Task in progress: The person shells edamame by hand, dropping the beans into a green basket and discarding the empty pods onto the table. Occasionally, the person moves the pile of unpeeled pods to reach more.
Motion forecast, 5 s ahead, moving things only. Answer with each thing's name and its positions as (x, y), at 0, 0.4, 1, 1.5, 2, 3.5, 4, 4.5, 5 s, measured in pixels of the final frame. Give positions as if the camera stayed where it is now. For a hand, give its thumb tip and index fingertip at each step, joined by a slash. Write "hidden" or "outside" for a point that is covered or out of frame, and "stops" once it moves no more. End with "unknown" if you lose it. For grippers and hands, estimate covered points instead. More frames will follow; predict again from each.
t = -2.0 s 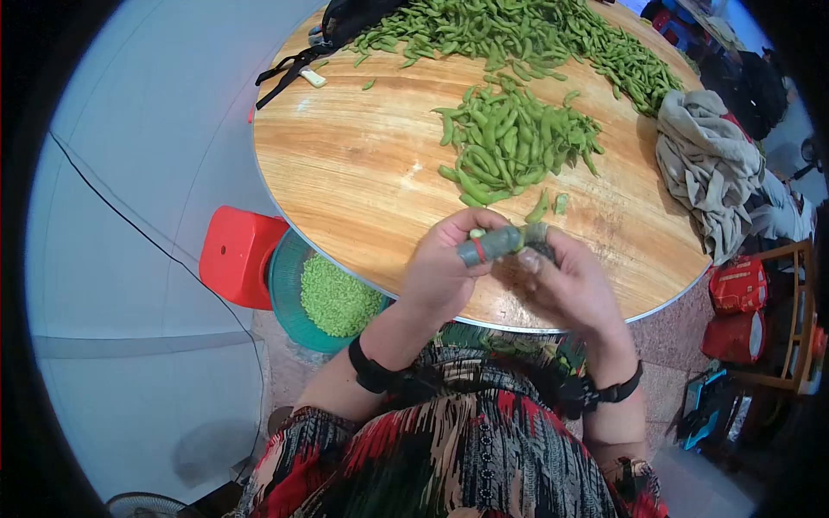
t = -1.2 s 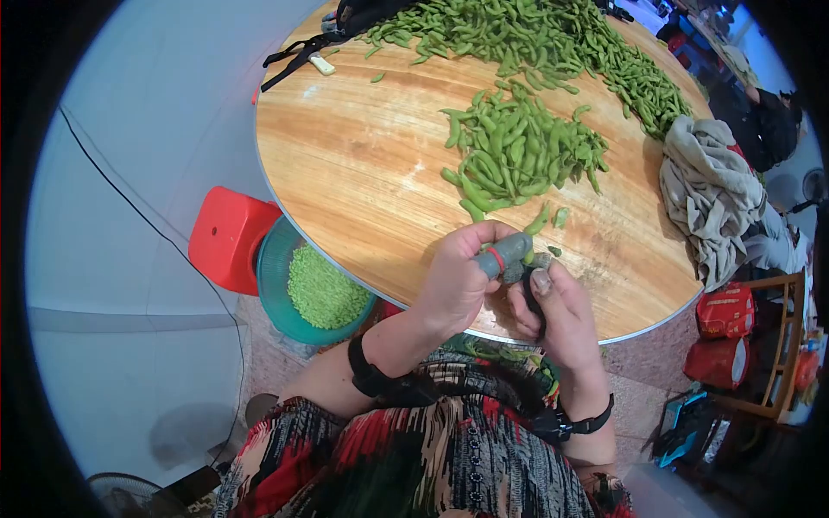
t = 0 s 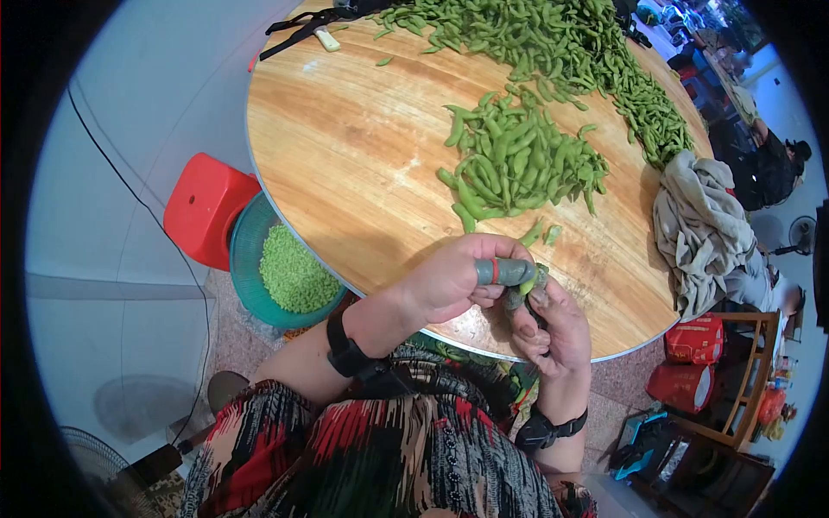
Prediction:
green edamame pod: (527, 284) (529, 264) (513, 369) hidden hidden hidden hidden hidden hidden
green edamame pod: (532, 233) (532, 233) (536, 239) (515, 274) (523, 260) (501, 319) hidden hidden hidden
green edamame pod: hidden hidden hidden hidden hidden hidden hidden (538, 247) (515, 286)
left hand: (521, 272)/(526, 276) (518, 261)/(526, 251) (496, 343)/(516, 340) (506, 251)/(514, 251) (512, 269)/(511, 267) (433, 232)/(455, 205) (240, 237)/(230, 211) (502, 243)/(502, 213) (523, 259)/(524, 268)
right hand: (538, 287)/(526, 290) (541, 269)/(533, 274) (527, 248)/(548, 247) (525, 283)/(526, 284) (527, 282)/(509, 286) (518, 322)/(521, 318) (476, 258)/(492, 243) (542, 258)/(543, 254) (538, 303)/(517, 318)

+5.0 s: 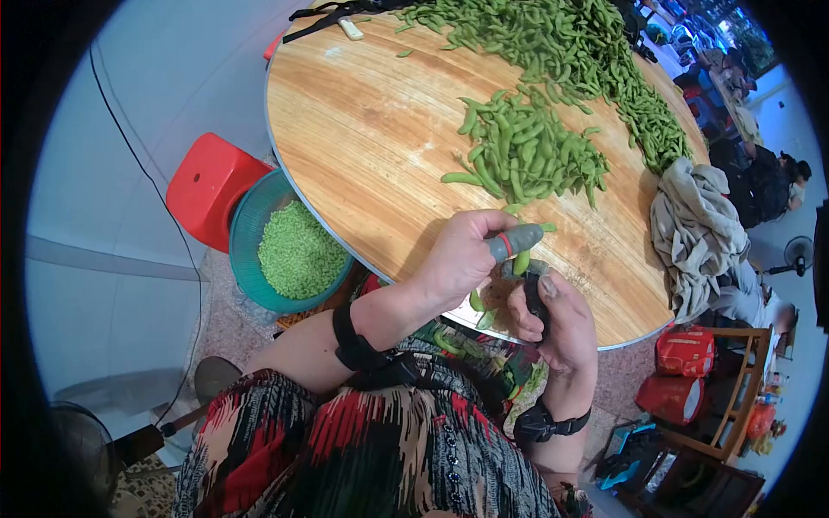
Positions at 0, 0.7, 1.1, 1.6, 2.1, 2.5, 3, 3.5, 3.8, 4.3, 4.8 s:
green edamame pod: hidden hidden (492, 237) (507, 240) (523, 254) (522, 250) (525, 259) (531, 259) (513, 233) (531, 245) (551, 238)
left hand: (531, 235)/(531, 245) (535, 269)/(544, 252) (466, 210)/(491, 196) (470, 295)/(511, 268) (534, 235)/(525, 244) (534, 234)/(526, 241) (537, 249)/(536, 253) (537, 248)/(549, 231) (515, 224)/(537, 208) (527, 260)/(543, 227) (511, 234)/(513, 223)
right hand: (543, 277)/(523, 291) (544, 274)/(535, 277) (521, 282)/(526, 278) (522, 258)/(532, 257) (549, 258)/(526, 269) (545, 260)/(528, 272) (542, 259)/(526, 260) (544, 258)/(533, 267) (551, 249)/(545, 247) (546, 236)/(549, 226) (576, 222)/(578, 208)

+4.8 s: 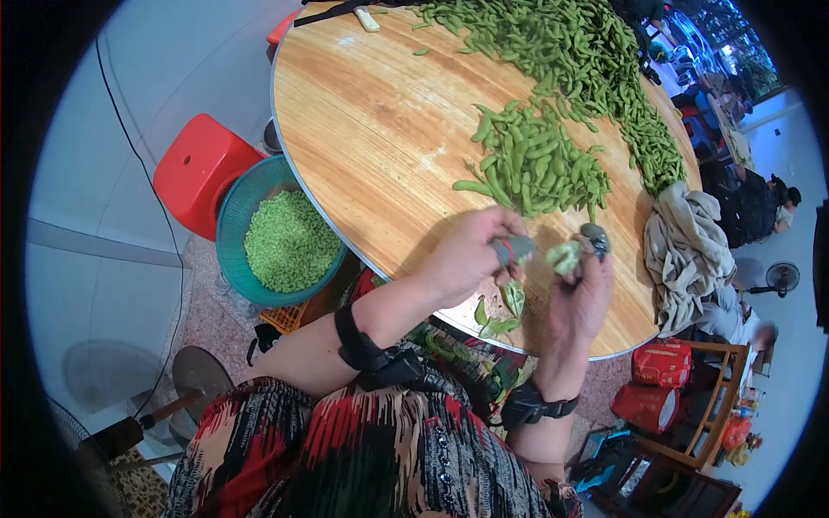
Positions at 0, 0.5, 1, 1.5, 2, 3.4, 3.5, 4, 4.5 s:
green edamame pod: (520, 228) (521, 228) (537, 267) (533, 255) (542, 262) (514, 292) stops
green edamame pod: hidden hidden hidden hidden hidden hidden hidden (571, 228) (532, 346)
left hand: (524, 249)/(527, 239) (496, 223)/(502, 215) (536, 255)/(544, 255) (546, 275)/(545, 273) (541, 272)/(549, 254) (492, 214)/(497, 208) (494, 224)/(501, 221) (496, 239)/(514, 221) (529, 278)/(537, 262)
right hand: (585, 242)/(587, 228) (521, 245)/(538, 245) (562, 280)/(543, 290) (542, 282)/(532, 278) (558, 275)/(545, 277) (479, 320)/(491, 317) (489, 320)/(502, 323) (579, 230)/(588, 228) (553, 317)/(540, 312)

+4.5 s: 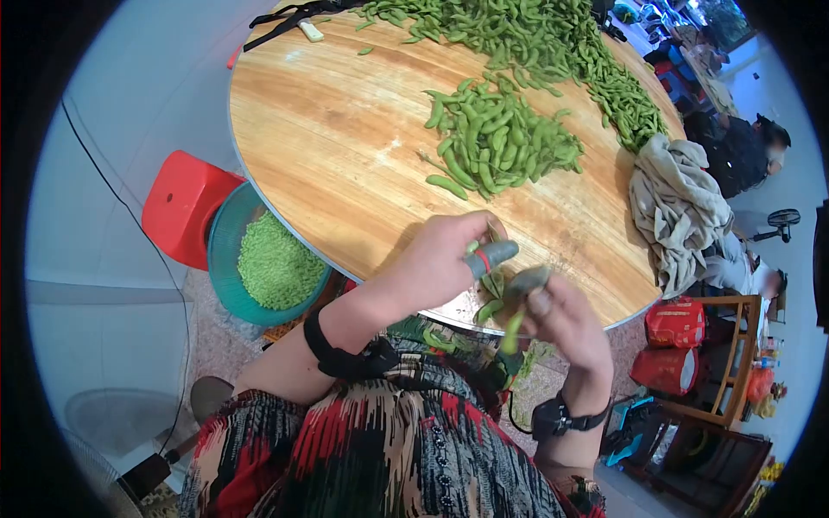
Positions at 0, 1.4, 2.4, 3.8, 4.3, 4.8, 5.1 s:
green edamame pod: (513, 329) (514, 238) hidden hidden hidden hidden hidden
green edamame pod: hidden hidden hidden (523, 247) (505, 300) (512, 257) (511, 266)
left hand: (499, 257)/(506, 239) (524, 249)/(511, 254) (515, 273)/(532, 230) (489, 254)/(513, 220) (504, 311)/(506, 302) (517, 239)/(521, 247) (515, 250)/(517, 248)
right hand: (530, 295)/(518, 291) (526, 268)/(512, 277) (531, 242)/(532, 224) (534, 266)/(541, 258) (560, 260)/(542, 268) (539, 268)/(515, 266) (524, 267)/(507, 266)

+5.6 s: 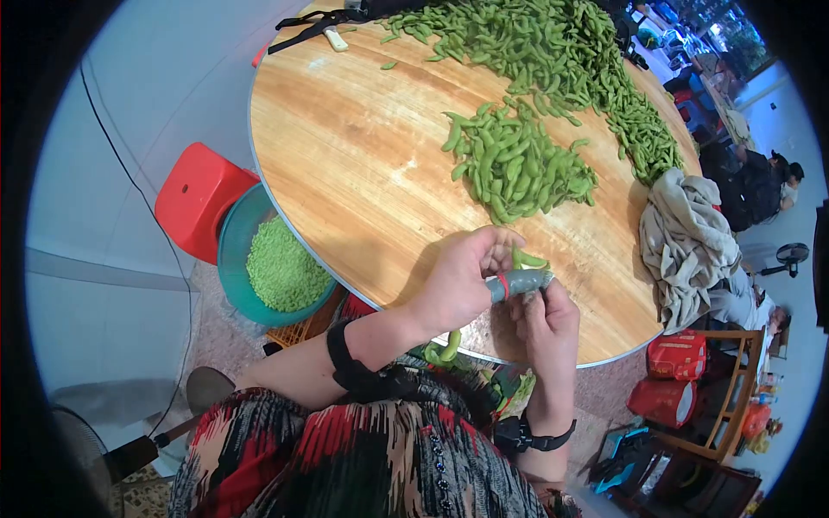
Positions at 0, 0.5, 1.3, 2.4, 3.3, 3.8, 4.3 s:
green edamame pod: (528, 290) (520, 288) (523, 312) hidden hidden hidden hidden
green edamame pod: (528, 259) (528, 259) (528, 259) (535, 287) (524, 288) (525, 299) (530, 273)
left hand: (528, 284)/(530, 259) (532, 280)/(553, 251) (531, 295)/(533, 301) (524, 308)/(548, 275) (511, 277)/(518, 268) (511, 279)/(518, 278) (539, 256)/(532, 259)
right hand: (529, 289)/(519, 283) (548, 276)/(540, 280) (548, 290)/(550, 283) (551, 280)/(539, 289) (550, 302)/(532, 295) (538, 310)/(518, 327) (538, 283)/(526, 289)

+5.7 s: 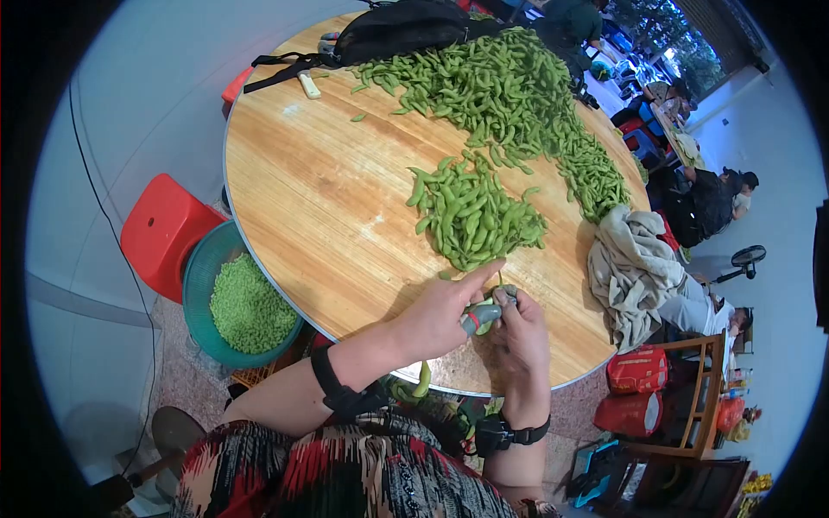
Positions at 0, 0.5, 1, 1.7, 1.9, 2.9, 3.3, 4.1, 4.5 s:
green edamame pod: (460, 286) (460, 286) (460, 286) (460, 286) (462, 293) (470, 325) (467, 325) (465, 300) hidden
left hand: (485, 311)/(502, 276) (502, 325)/(506, 316) (469, 317)/(472, 313) (453, 324)/(470, 302) (469, 326)/(477, 308) (481, 304)/(477, 306) (482, 312)/(481, 313) (467, 287)/(480, 285) (442, 295)/(467, 274)
right hand: (501, 292)/(491, 301) (512, 311)/(507, 308) (528, 324)/(524, 329) (464, 317)/(470, 311) (489, 314)/(477, 320) (481, 325)/(465, 329) (476, 323)/(463, 327) (465, 315)/(468, 315) (483, 286)/(486, 293)

